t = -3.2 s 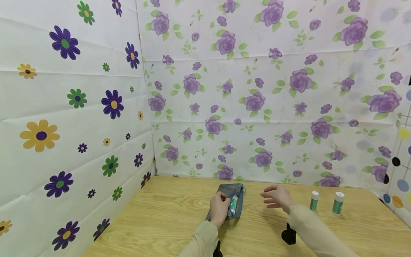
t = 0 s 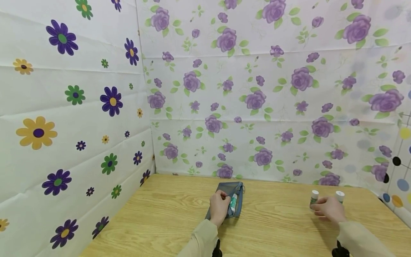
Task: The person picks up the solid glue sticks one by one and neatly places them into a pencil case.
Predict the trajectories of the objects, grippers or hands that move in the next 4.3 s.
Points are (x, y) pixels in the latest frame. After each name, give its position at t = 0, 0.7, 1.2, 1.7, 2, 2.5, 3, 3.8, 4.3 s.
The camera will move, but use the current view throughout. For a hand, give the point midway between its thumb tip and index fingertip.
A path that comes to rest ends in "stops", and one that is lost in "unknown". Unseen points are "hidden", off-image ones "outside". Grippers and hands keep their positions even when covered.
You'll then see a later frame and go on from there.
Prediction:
small green and white glue stick: (314, 200) (314, 200) (314, 200) (314, 200) (314, 201) (313, 200) (307, 197) (297, 194) (290, 193)
right hand: (308, 203) (311, 198) (310, 194) (309, 193) (309, 193) (309, 195) (302, 191) (293, 189) (286, 188)

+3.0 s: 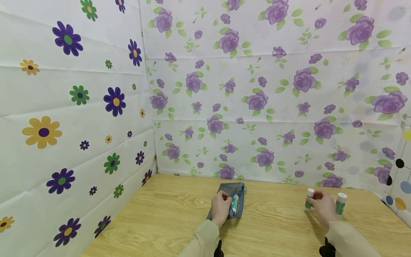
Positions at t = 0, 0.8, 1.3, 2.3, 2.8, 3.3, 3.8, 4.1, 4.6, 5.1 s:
small green and white glue stick: (310, 198) (299, 195) (292, 194) (281, 193) (275, 194) (271, 194) (266, 195) (264, 197) (257, 198) (252, 199)
right hand: (304, 193) (294, 191) (288, 189) (277, 187) (272, 186) (268, 187) (263, 188) (262, 189) (254, 191) (250, 192)

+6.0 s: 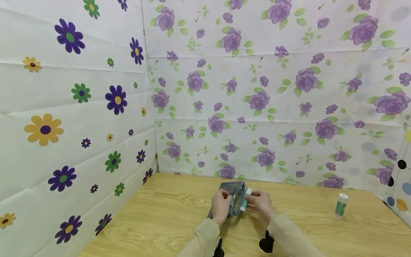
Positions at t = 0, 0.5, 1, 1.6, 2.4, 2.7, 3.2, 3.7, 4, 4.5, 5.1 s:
small green and white glue stick: (245, 200) (243, 200) (241, 202) (239, 202) (238, 203) stops
right hand: (244, 192) (242, 192) (239, 194) (237, 195) (236, 196) (237, 196) (236, 197) (236, 197) (239, 195) (246, 195) (260, 194)

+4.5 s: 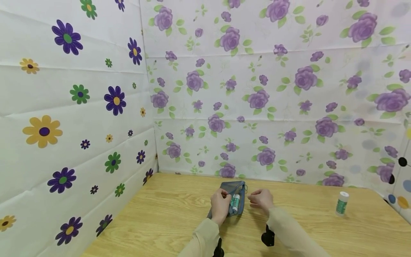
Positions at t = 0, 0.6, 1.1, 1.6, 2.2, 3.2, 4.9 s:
right hand: (246, 194) (260, 193) (271, 195) (280, 196) (288, 198) (302, 202) unknown

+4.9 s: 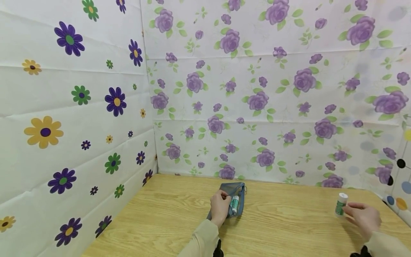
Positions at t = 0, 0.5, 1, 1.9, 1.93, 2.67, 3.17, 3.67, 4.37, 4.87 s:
large green and white glue stick: (341, 205) (341, 205) (341, 205) (341, 205) (341, 205) (341, 205) (341, 204) (336, 203) (319, 199) (309, 199)

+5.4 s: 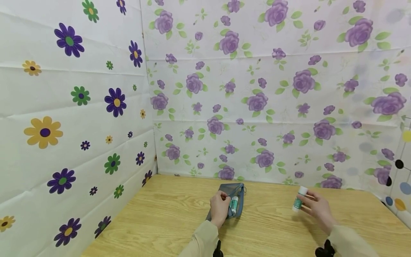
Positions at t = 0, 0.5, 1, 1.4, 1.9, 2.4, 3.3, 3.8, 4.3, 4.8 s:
large green and white glue stick: (299, 199) (291, 200) (283, 199) (277, 199) (270, 200) (262, 201) (247, 200) (243, 202) (241, 203) (240, 205)
right hand: (296, 191) (288, 191) (281, 191) (275, 192) (268, 193) (259, 193) (244, 192) (241, 194) stops

